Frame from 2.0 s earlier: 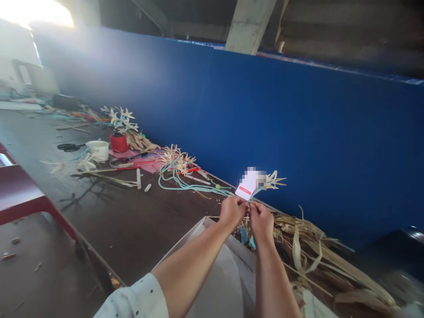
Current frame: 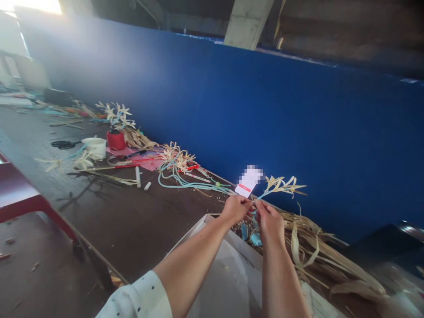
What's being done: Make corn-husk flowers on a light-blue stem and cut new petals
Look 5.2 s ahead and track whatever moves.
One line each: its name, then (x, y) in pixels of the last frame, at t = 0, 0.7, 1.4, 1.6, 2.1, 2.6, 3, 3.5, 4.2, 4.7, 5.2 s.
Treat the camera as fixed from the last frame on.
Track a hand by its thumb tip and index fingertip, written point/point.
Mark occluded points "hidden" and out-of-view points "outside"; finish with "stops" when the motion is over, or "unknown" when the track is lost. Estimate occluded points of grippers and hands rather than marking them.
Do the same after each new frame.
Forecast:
corn-husk flower sprig on a light-blue stem: (266, 193) (265, 192) (266, 187) (266, 187) (264, 186) (267, 188) (281, 190) (265, 184) (251, 184) (250, 186) (247, 184)
left hand: (252, 203)/(255, 207) (252, 204)/(255, 206) (255, 202)/(253, 204) (255, 203)/(252, 203) (253, 203)/(250, 203) (255, 203)/(254, 204) (263, 205)/(261, 209) (254, 196)/(253, 202) (250, 200)/(247, 209) (249, 200)/(245, 209) (249, 199)/(245, 204)
right hand: (258, 200)/(256, 200) (257, 201)/(255, 201) (257, 198)/(257, 200) (258, 198)/(256, 201) (257, 198)/(256, 199) (258, 199)/(257, 200) (272, 198)/(270, 199) (263, 200)/(262, 201) (251, 204)/(244, 203) (251, 203)/(247, 205) (248, 202)/(244, 207)

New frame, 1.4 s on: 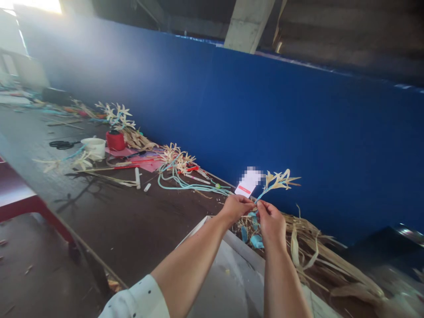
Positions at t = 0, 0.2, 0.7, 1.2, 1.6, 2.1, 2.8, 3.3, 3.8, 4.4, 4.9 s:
corn-husk flower sprig on a light-blue stem: (266, 190) (266, 190) (265, 189) (267, 191) (282, 193) (266, 187) (251, 187) (250, 188) (247, 187) (246, 185) (245, 184)
left hand: (256, 205)/(253, 206) (255, 205)/(252, 206) (253, 205)/(250, 206) (255, 206)/(254, 207) (264, 208)/(262, 212) (255, 199)/(253, 205) (250, 203)/(247, 211) (249, 203)/(245, 211) (249, 202)/(245, 206) (248, 200)/(244, 204) (247, 199)/(244, 203)
right hand: (258, 201)/(257, 202) (259, 201)/(256, 203) (257, 201)/(256, 202) (259, 202)/(258, 203) (273, 201)/(270, 202) (263, 203)/(262, 204) (251, 206)/(245, 206) (252, 206)/(247, 207) (248, 204)/(244, 209) (243, 205)/(243, 202) (243, 203)/(242, 202)

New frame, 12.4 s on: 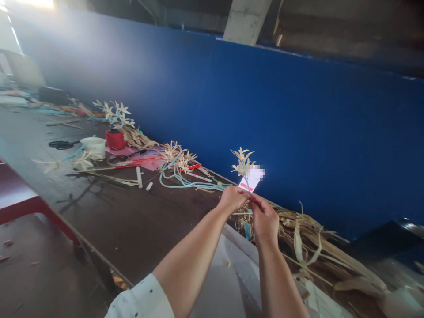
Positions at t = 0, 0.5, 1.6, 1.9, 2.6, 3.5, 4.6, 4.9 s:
corn-husk flower sprig on a light-blue stem: (245, 175) (246, 174) (266, 184) (268, 187) (277, 196) (273, 192) stops
left hand: (249, 196)/(250, 196) (249, 194)/(249, 198) (270, 200)/(262, 204) (269, 201)/(261, 206) (269, 208)/(261, 210) (265, 208)/(257, 208) (258, 203)/(256, 208) (258, 204)/(255, 209)
right hand: (253, 202)/(251, 194) (264, 200)/(267, 192) (265, 197)/(257, 196) (266, 201)/(259, 199) (264, 205)/(263, 207) (257, 204)/(256, 202) (261, 201)/(258, 201) (260, 201)/(259, 201)

